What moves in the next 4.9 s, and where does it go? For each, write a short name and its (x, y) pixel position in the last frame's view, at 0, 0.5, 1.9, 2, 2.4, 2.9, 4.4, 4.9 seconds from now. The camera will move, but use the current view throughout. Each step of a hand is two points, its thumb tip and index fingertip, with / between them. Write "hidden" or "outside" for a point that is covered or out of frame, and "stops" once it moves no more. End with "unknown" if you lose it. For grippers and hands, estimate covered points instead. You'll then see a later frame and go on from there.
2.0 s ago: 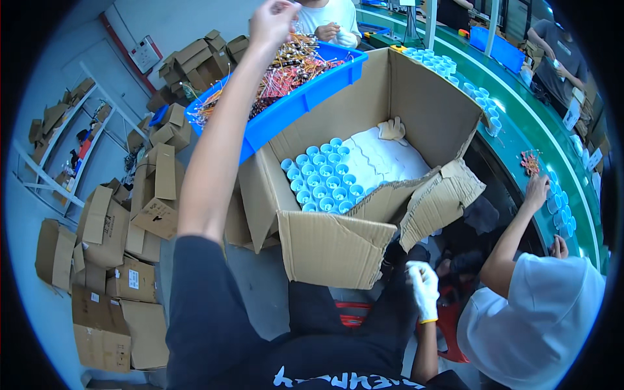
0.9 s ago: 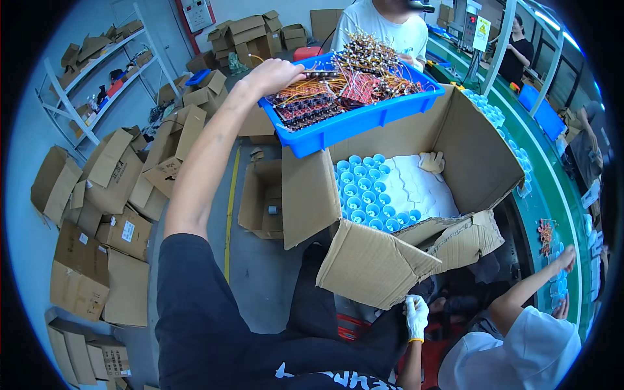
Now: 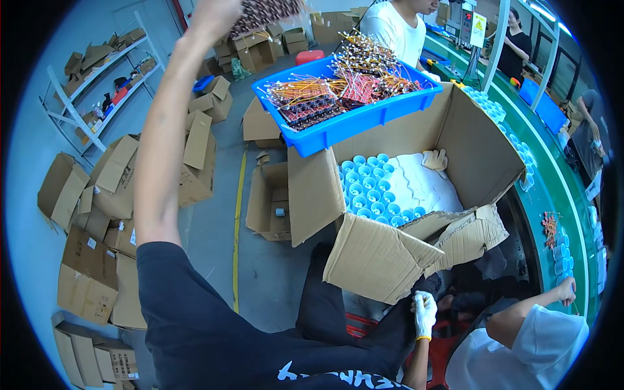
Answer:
circuit board panel with orange wires: (265, 13) (382, 267) (427, 316) stops
left hand: outside (326, 252)/(332, 238) (430, 297)/(429, 300) (425, 297)/(425, 299) (422, 294)/(419, 294) (427, 301)/(423, 301) (420, 306)/(419, 306) (410, 303)/(410, 306)
right hand: (417, 296)/(416, 295) (403, 357)/(397, 316) (427, 320)/(435, 309) (429, 318)/(438, 308) (422, 317)/(432, 307) (433, 317)/(443, 306) (444, 314)/(451, 301) (440, 313)/(447, 299)

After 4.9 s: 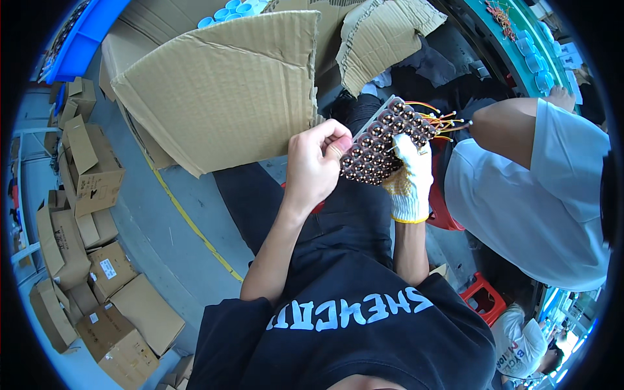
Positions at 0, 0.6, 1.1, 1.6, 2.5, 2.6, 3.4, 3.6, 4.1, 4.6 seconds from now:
circuit board panel with orange wires: (384, 143) (384, 142) (382, 139) (391, 147) (371, 160) (371, 161) (358, 158) (356, 158) (391, 170) (386, 167)
thin pale circuit board edge rail: (372, 118) (374, 118) (360, 108) (309, 165) hidden hidden hidden hidden hidden hidden
row of small round wired boards: hidden hidden hidden hidden hidden hidden (415, 151) (420, 163) (368, 167) (363, 187)
left hand: (344, 139)/(346, 143) (343, 145)/(344, 147) (341, 144)/(340, 147) (291, 170)/(290, 167) (356, 110)/(363, 123) (357, 110)/(364, 123) (426, 141)/(414, 134) (445, 162)/(438, 153) (359, 114)/(356, 114) (329, 153)/(328, 142)
right hand: (399, 137)/(400, 114) (402, 133)/(401, 113) (402, 129)/(394, 107) (407, 139)/(405, 129) (382, 152)/(378, 133) (385, 150)/(380, 133) (401, 156)/(389, 141) (360, 177)/(364, 156) (401, 164)/(388, 149) (399, 148)/(394, 127)

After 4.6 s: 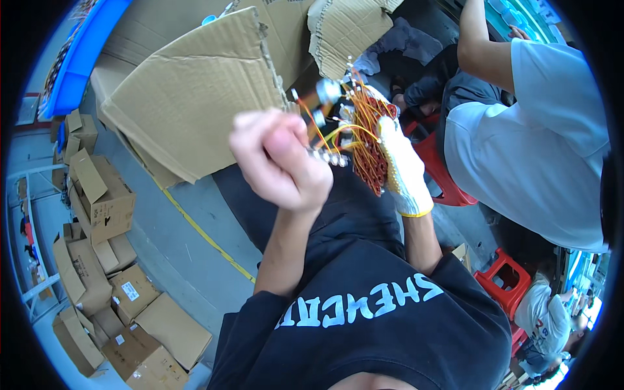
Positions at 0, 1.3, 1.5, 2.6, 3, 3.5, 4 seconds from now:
row of small round wired boards: (324, 154) (336, 135) (341, 140) (347, 140) (354, 149) (343, 163) (344, 156)
left hand: (279, 126)/(282, 119) (293, 149)/(290, 133) (298, 152)/(289, 136) (276, 132)/(309, 123) (290, 125)/(325, 121) (299, 142)/(332, 141) (314, 129)/(331, 137)
right hand: (380, 122)/(375, 105) (321, 143)/(320, 116) (318, 145)/(319, 120) (322, 145)/(321, 122) (336, 165)/(342, 131) (339, 168)/(335, 127) (334, 168)/(332, 123)

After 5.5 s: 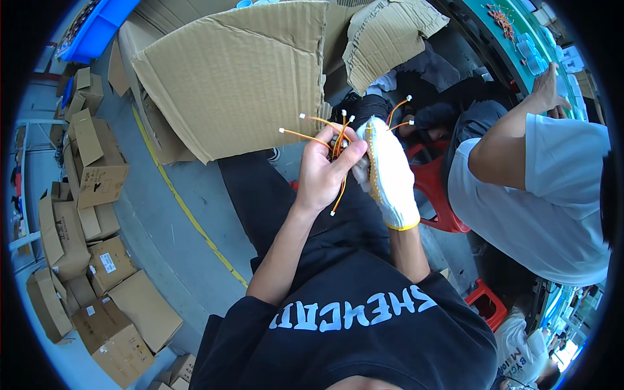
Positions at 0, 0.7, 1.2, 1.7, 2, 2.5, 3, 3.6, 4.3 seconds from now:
circuit board panel with orange wires: hidden hidden (379, 167) (375, 153) (401, 130) (399, 150) (391, 163) (392, 163) (386, 174)
row of small round wired boards: (345, 146) (365, 145) (183, 43) hidden hidden hidden hidden hidden hidden
row of small round wired boards: hidden hidden hidden hidden hidden hidden hidden (360, 150) (416, 77)
left hand: (364, 145)/(356, 141) (341, 121)/(370, 122) (151, 5)/outside unknown
right hand: (368, 147)/(365, 144) (349, 176)/(389, 125) (390, 167)/(420, 129) (368, 183)/(396, 145) (389, 158)/(420, 124) (373, 171)/(420, 133) (390, 146)/(390, 135) (394, 144)/(393, 137) (384, 157)/(393, 140)

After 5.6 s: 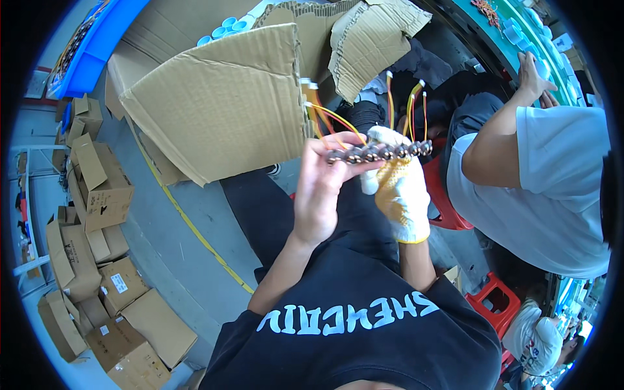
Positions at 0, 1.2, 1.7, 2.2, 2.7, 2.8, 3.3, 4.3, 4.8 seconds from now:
row of small round wired boards: (379, 153) (368, 153) (351, 154) (354, 149) (352, 166) (358, 164) (347, 156) (332, 161) (318, 161)
left hand: (332, 157)/(343, 143) (330, 141)/(341, 148) (318, 137)/(337, 145) (311, 142)/(334, 149) (317, 137)/(338, 138) (329, 142)/(344, 139) (344, 152)/(345, 147) (319, 139)/(333, 148) (307, 122)/(318, 131)
right hand: (379, 168)/(383, 137) (344, 163)/(350, 142) (371, 146)/(355, 135) (350, 152)/(347, 134) (358, 160)/(353, 138) (374, 153)/(358, 138) (368, 145)/(360, 129) (347, 150)/(342, 137) (390, 146)/(402, 118)

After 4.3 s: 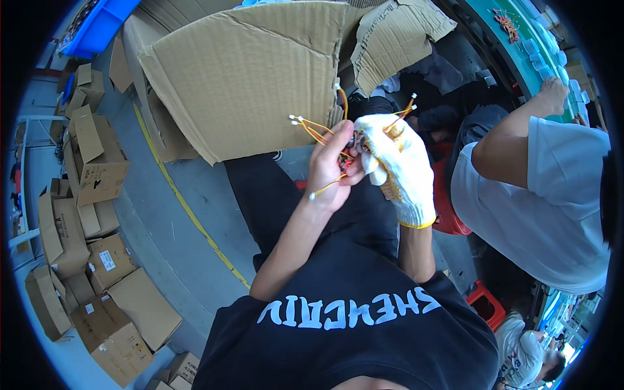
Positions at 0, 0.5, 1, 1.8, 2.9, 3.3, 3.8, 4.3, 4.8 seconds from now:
circuit board panel with orange wires: hidden (378, 162) (379, 148) (401, 139) (381, 144) (383, 150) (364, 152) (428, 129) (364, 166)
row of small round wired boards: hidden hidden hidden hidden (395, 140) (402, 144) (392, 156) (407, 156) (433, 157)
left hand: (340, 126)/(353, 136) (334, 106)/(345, 116) unknown
right hand: (370, 139)/(364, 126) (409, 141)/(422, 116) (369, 174)/(400, 143) (382, 151)/(408, 121) (385, 137)/(377, 131) (382, 140)/(378, 131) (389, 144)/(385, 142) (419, 145)/(401, 137) (451, 146)/(430, 134)

